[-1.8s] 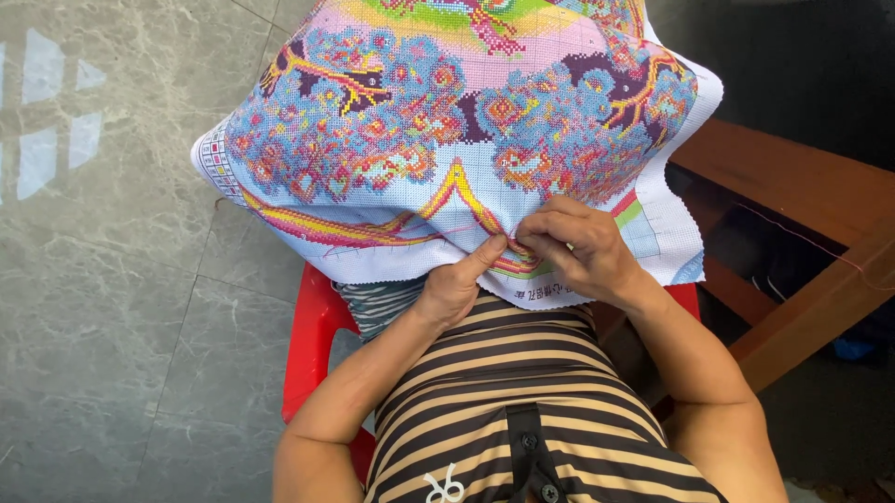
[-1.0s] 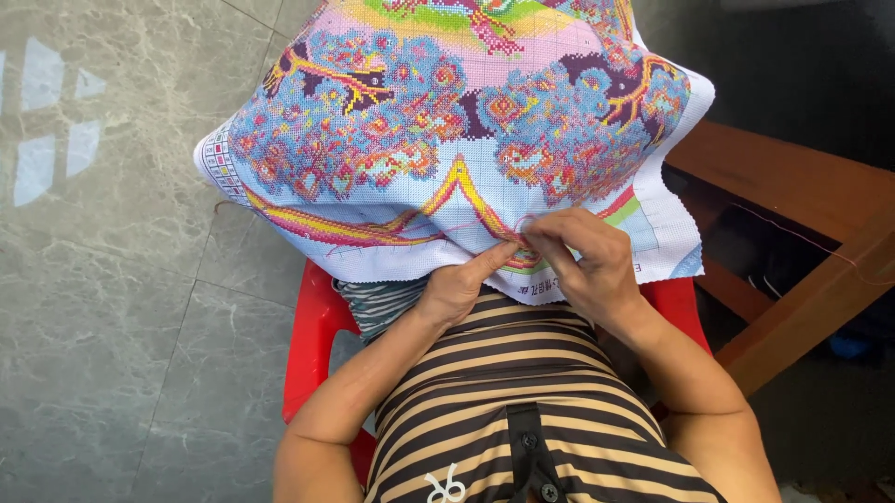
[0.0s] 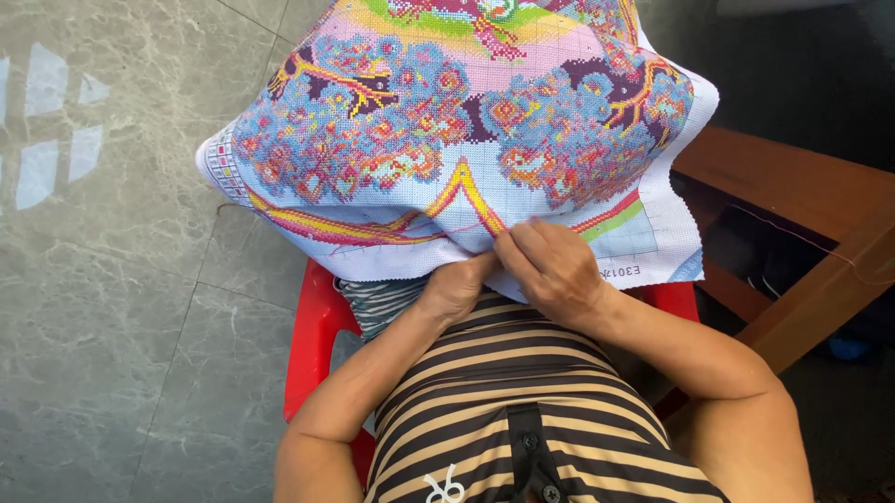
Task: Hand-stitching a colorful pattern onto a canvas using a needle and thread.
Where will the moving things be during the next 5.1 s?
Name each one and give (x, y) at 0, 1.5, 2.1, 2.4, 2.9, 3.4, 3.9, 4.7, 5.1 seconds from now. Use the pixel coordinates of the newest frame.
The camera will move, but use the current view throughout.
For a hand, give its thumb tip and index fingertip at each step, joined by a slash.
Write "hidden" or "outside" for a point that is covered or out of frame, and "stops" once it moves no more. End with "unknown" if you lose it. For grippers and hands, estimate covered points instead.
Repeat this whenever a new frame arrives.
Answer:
needle with pink thread: (496, 238) (512, 276) (519, 239) (519, 237) (518, 237) (517, 237) (514, 234) (510, 236) (504, 233)
left hand: (508, 250)/(517, 242) (508, 248)/(519, 226) (525, 243)/(529, 228) (516, 246)/(525, 233) (525, 244)/(527, 223) (522, 241)/(524, 219) (497, 246)/(497, 218) (502, 229)/(515, 204) (503, 232)/(520, 212)
right hand: (502, 241)/(498, 238) (520, 284)/(517, 287) (527, 238)/(522, 239) (529, 234)/(522, 237) (530, 233)/(522, 240) (530, 233)/(522, 239) (527, 231)/(522, 234) (518, 232)/(518, 234) (509, 233)/(515, 232)

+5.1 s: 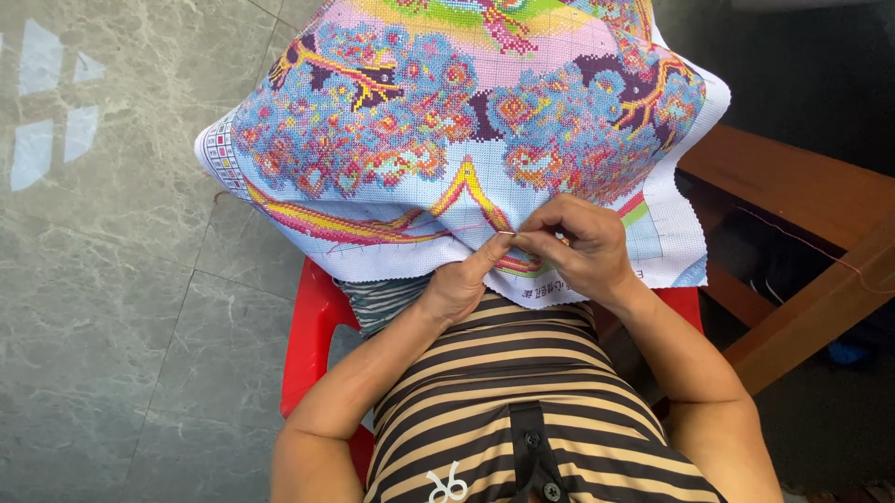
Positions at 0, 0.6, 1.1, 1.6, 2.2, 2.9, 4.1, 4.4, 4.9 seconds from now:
needle with pink thread: (509, 233) (503, 235) (517, 184) (544, 249) (525, 236) stops
left hand: (507, 232)/(525, 211) (515, 245)/(528, 228) (524, 248)/(539, 237) (512, 238)/(522, 205) (517, 239)/(524, 210) (513, 238)/(519, 206) stops
right hand: (514, 233)/(521, 233) (510, 230)/(504, 235) (517, 209)/(511, 207) (560, 248)/(545, 252) (547, 235)/(531, 233) (548, 239)/(530, 234) (532, 233)/(526, 234) stops

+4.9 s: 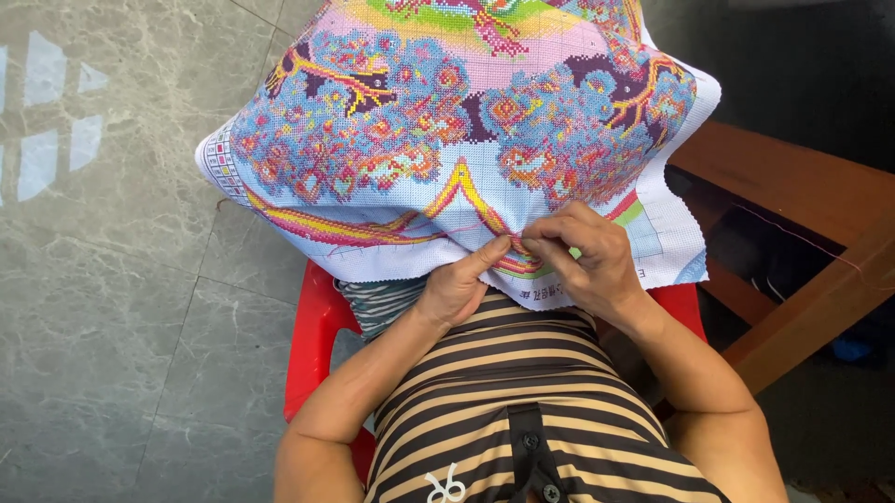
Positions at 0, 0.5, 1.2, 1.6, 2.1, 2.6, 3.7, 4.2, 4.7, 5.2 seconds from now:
needle with pink thread: (519, 236) (521, 236) (518, 236) (516, 235) (538, 235) (514, 230) (507, 285) (521, 252) (519, 240) (520, 237)
left hand: (506, 233)/(520, 208) (508, 233)/(514, 202) (513, 239)/(515, 208) (508, 236)/(514, 206) (517, 249)/(530, 226) (518, 249)/(528, 225) (509, 239)/(515, 209) (515, 243)/(519, 211) (506, 235)/(519, 211) (501, 230)/(521, 212)
right hand: (527, 237)/(525, 238) (536, 235)/(525, 237) (531, 232)/(524, 236) (525, 236)/(522, 237) (539, 236)/(541, 232) (524, 232)/(516, 224) (517, 293)/(510, 289) (543, 255)/(527, 256) (530, 239)/(524, 237) (529, 236)/(524, 240)

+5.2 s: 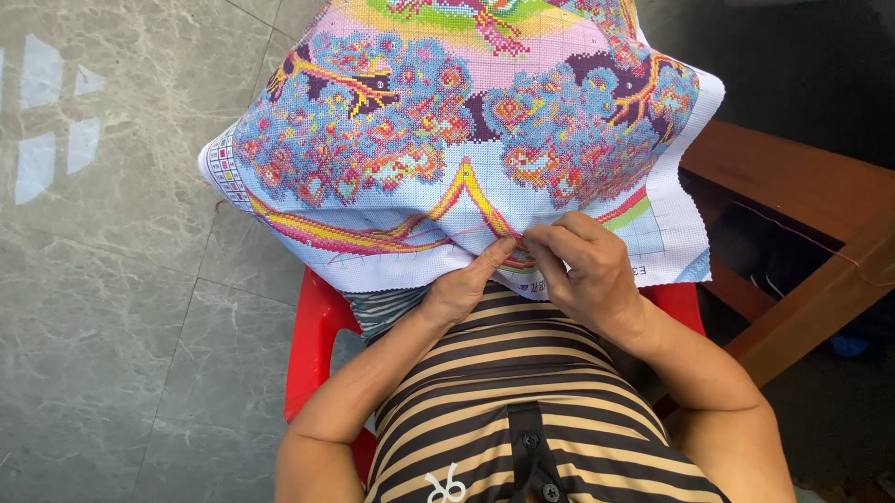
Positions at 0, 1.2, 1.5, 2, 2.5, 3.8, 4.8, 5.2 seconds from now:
colorful cross-stitch canvas: (464, 141) (459, 142) (461, 142) (461, 141) (463, 139) (439, 316) (453, 218) (481, 204)
needle with pink thread: (522, 236) (512, 240) (521, 240) (518, 237) hidden hidden (481, 330) (559, 327)
left hand: (503, 229)/(523, 211) (504, 228)/(516, 200) (504, 228)/(517, 203) (506, 229)/(513, 205) (514, 251)/(516, 227) outside (467, 304)/(491, 272) (521, 334)/(528, 288)
right hand: (531, 235)/(526, 239) (520, 233)/(521, 238) (532, 239)/(525, 237) (527, 238)/(524, 234) (542, 232)/(550, 210) (581, 429)/(528, 380) (494, 340)/(483, 331) (562, 330)/(572, 337)

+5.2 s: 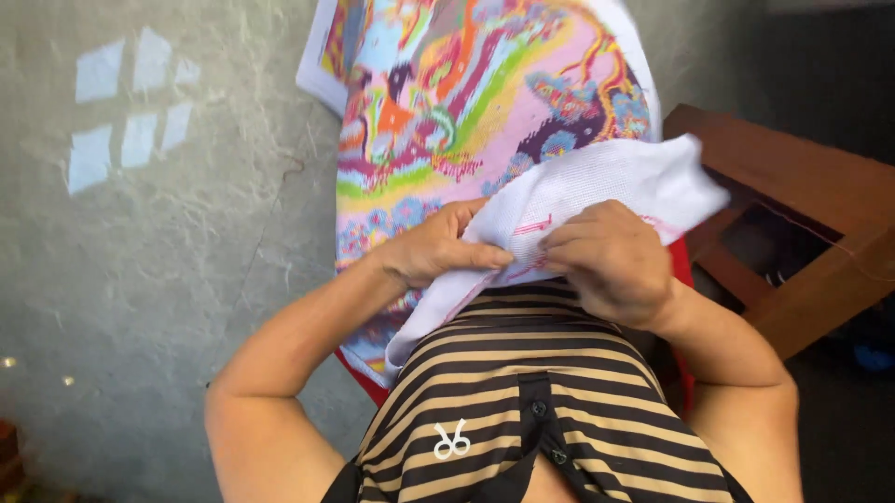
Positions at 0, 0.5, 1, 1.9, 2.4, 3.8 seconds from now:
colorful cross-stitch canvas: (487, 156) (516, 102) (524, 100) (517, 107) (514, 111) (505, 117)
needle with pink thread: (538, 257) (623, 195) (575, 192) (579, 182) (572, 182) (624, 181)
left hand: (509, 264)/(521, 230) (550, 153)/(541, 133) (564, 180)/(551, 145) (556, 184)/(540, 147) (554, 189)/(542, 153) (557, 190)/(552, 163)
right hand: (540, 258)/(549, 267) (641, 200)/(637, 195) (592, 198)/(583, 196) (591, 191)/(583, 187) (578, 185)/(580, 186) (639, 179)/(634, 181)

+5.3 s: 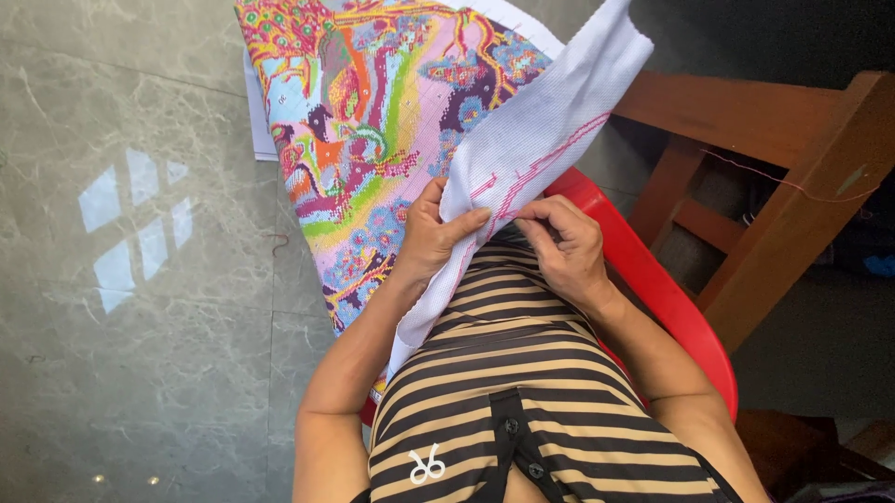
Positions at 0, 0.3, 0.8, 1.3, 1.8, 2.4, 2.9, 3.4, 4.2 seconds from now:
needle with pink thread: (512, 215) (515, 213) (517, 213) (517, 211) (519, 209) (510, 200) (525, 188) (511, 194) (587, 149)
right hand: (517, 216)/(515, 215) (519, 213)/(516, 212) (525, 214)/(517, 215) (526, 212)/(515, 214) (533, 212)/(523, 210) (525, 226)/(511, 204) (547, 204)/(530, 186) (521, 206)/(512, 194) (602, 153)/(590, 156)

